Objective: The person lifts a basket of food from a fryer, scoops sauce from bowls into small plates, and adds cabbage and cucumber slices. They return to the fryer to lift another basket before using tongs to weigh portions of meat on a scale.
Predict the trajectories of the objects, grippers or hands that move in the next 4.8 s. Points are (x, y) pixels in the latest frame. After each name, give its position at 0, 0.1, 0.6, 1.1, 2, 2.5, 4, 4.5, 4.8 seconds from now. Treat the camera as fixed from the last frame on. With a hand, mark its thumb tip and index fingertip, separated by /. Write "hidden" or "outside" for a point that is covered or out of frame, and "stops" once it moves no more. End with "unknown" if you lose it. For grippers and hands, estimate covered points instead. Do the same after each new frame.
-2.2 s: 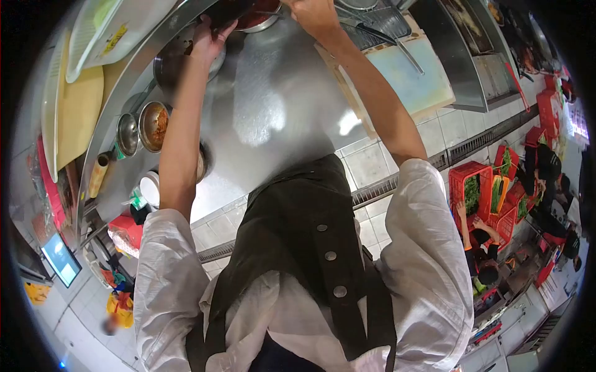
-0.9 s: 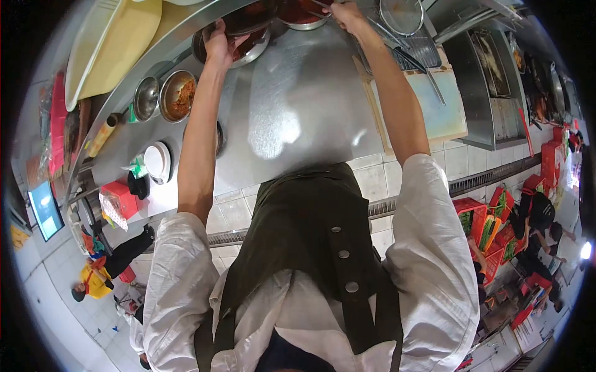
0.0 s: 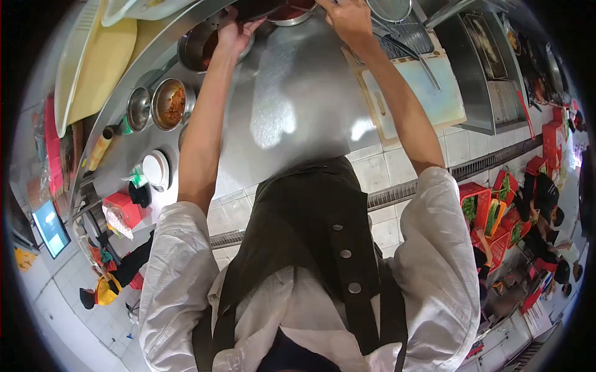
small dark stone plate: (253, 7) (253, 7) (240, 94) (245, 144) (253, 136) (254, 129) (250, 137) stops
small metal spreading spoon: hidden hidden hidden hidden (298, 61) (260, 138) (260, 150) (260, 132) (267, 125)
long-handled metal ladle: (305, 6) (307, 3) (303, 7) (305, 3) (277, 17) stops
left hand: (228, 8)/(244, 3) (232, 8)/(242, 4) (211, 103)/(209, 95) (238, 154)/(232, 151) (257, 156)/(240, 147) (256, 148)/(244, 134) (239, 141)/(238, 131) (235, 140)/(233, 131) (239, 143)/(237, 134)
right hand: (326, 9)/outside (329, 3)/outside outside (306, 22)/(308, 11) (310, 82)/(309, 78) (265, 149)/(266, 142) (268, 157)/(266, 155) (266, 123)/(264, 123) (279, 127)/(275, 123)

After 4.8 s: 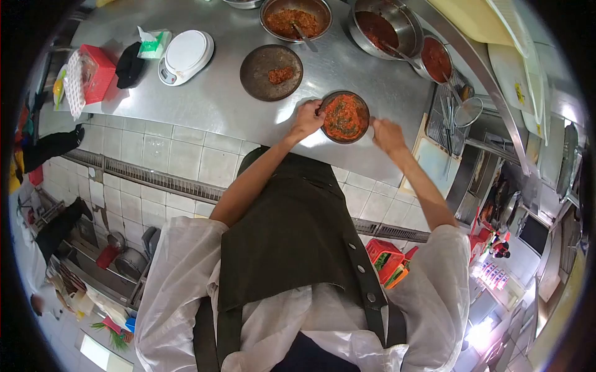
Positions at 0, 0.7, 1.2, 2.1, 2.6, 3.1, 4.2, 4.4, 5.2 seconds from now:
small metal spreading spoon: (364, 122) (345, 130) (358, 132) (366, 118) (350, 120) (345, 120) (358, 123) (360, 122) hidden
left hand: (321, 111)/(322, 102) (265, 137)/(270, 142) (215, 220)/(218, 221) (225, 205)/(223, 204) (216, 182)/(213, 181) (215, 194)/(213, 191) (221, 184)/(218, 182) (230, 179)/(225, 177) (260, 90)/(243, 85)
right hand: (375, 133)/(373, 128) (348, 138)/(348, 137) (368, 136)/(366, 135) (376, 126)/(374, 122) (352, 123)/(352, 121) (345, 124)/(343, 121) (368, 130)/(366, 128) (371, 126)/(369, 124) (446, 73)/(451, 68)

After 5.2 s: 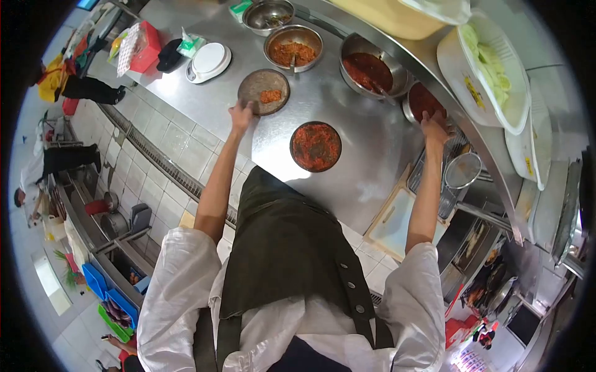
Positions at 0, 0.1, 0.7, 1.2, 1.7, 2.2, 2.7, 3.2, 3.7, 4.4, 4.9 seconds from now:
larger brown stone plate: (264, 92) (264, 91) (265, 92) (270, 99) (266, 105) (256, 93) (256, 93) (255, 94) stops
small metal spreading spoon: hidden hidden hidden hidden hidden (297, 117) (269, 108) (271, 99) (274, 108) (264, 100) (261, 88)
flat-handled metal spoon: (292, 63) (292, 63) (292, 63) (292, 63) (292, 63) (284, 59) (270, 56) stops
left hand: (248, 103)/(240, 98) (249, 103)/(238, 95) (242, 100)/(238, 94) (244, 96)/(246, 89) (238, 101)/(237, 92) (277, 58)/(281, 55) (235, 84)/(231, 75) (237, 91)/(243, 92) (236, 103)/(243, 97) (238, 97)/(244, 94) (236, 95)/(245, 99)
right hand: (429, 114)/(436, 110) (423, 103)/(431, 96) (379, 87)/(385, 83) (369, 94)/(372, 94) (369, 92)/(371, 92) (297, 141)/(296, 135) (271, 121)/(272, 112) (280, 102)/(279, 100) (273, 111)/(275, 110) (269, 104)/(268, 103) (265, 93)/(265, 90)

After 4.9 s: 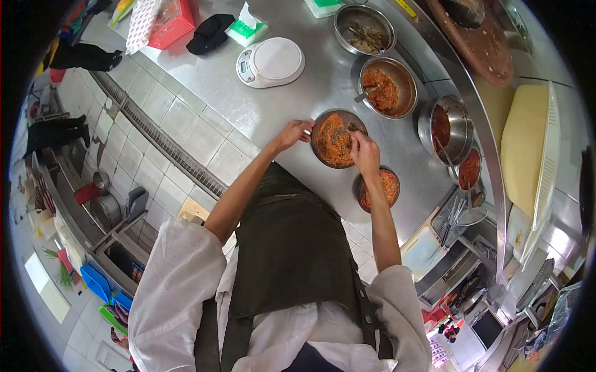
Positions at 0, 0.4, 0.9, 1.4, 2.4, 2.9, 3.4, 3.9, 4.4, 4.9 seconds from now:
small metal spreading spoon: (350, 129) (347, 164) (358, 161) (356, 138) (333, 140) (338, 139) (351, 130) (348, 129) (346, 134) (340, 153)
right hand: (356, 138)/(354, 134) (353, 170)/(353, 169) (363, 170)/(363, 167) (366, 143)/(364, 140) (337, 148)/(335, 141) (346, 144)/(343, 139) (371, 138)/(364, 125) (360, 141)/(352, 131) (352, 144)/(348, 139) (345, 157)/(340, 154)

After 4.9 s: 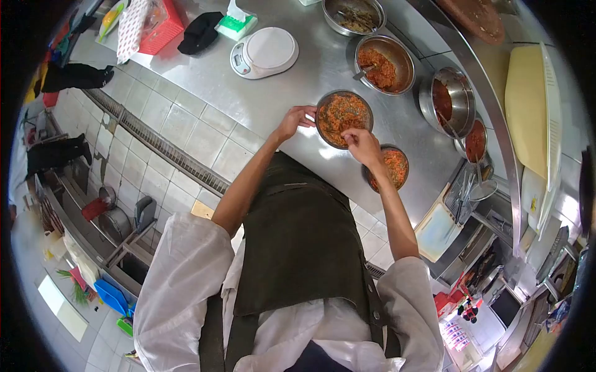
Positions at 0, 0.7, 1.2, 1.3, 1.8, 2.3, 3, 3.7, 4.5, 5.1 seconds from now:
small metal spreading spoon: (345, 134) (351, 135) (346, 143) (358, 144) (367, 134) (366, 125) (368, 110) (368, 120) (361, 134) (366, 134)
left hand: (305, 113)/(319, 109) (320, 110)/(318, 113) (317, 109)/(319, 112) stops
right hand: (350, 137)/(345, 135) (364, 139)/(358, 135) (360, 153)/(356, 148) (371, 154)/(368, 149) (379, 141)/(372, 138) (378, 132)/(373, 128) (376, 117)/(374, 113) (378, 125)/(377, 123) (369, 145)/(368, 141) (373, 143)/(373, 142)

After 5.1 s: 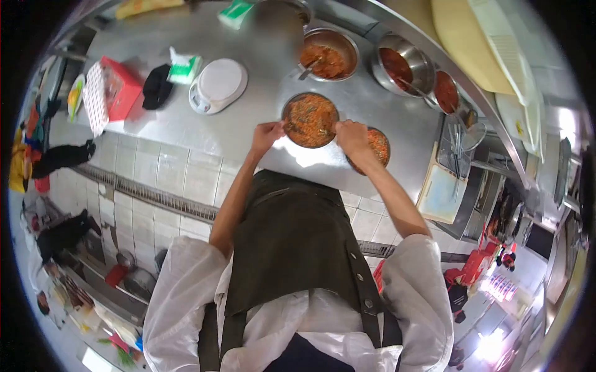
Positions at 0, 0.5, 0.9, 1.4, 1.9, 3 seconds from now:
small metal spreading spoon: (332, 126) (347, 97) (347, 61) hidden hidden hidden
left hand: (281, 123)/(283, 127) (391, 309)/(407, 264) (468, 355)/(479, 362) (362, 196)/(346, 185) (268, 97)/(273, 92) (399, 99)/(406, 88)
right hand: (341, 131)/(341, 130) (355, 111)/(357, 111) (341, 69)/(343, 69) (371, 85)/(376, 82) (364, 88)/(367, 90) (536, 73)/(531, 56)

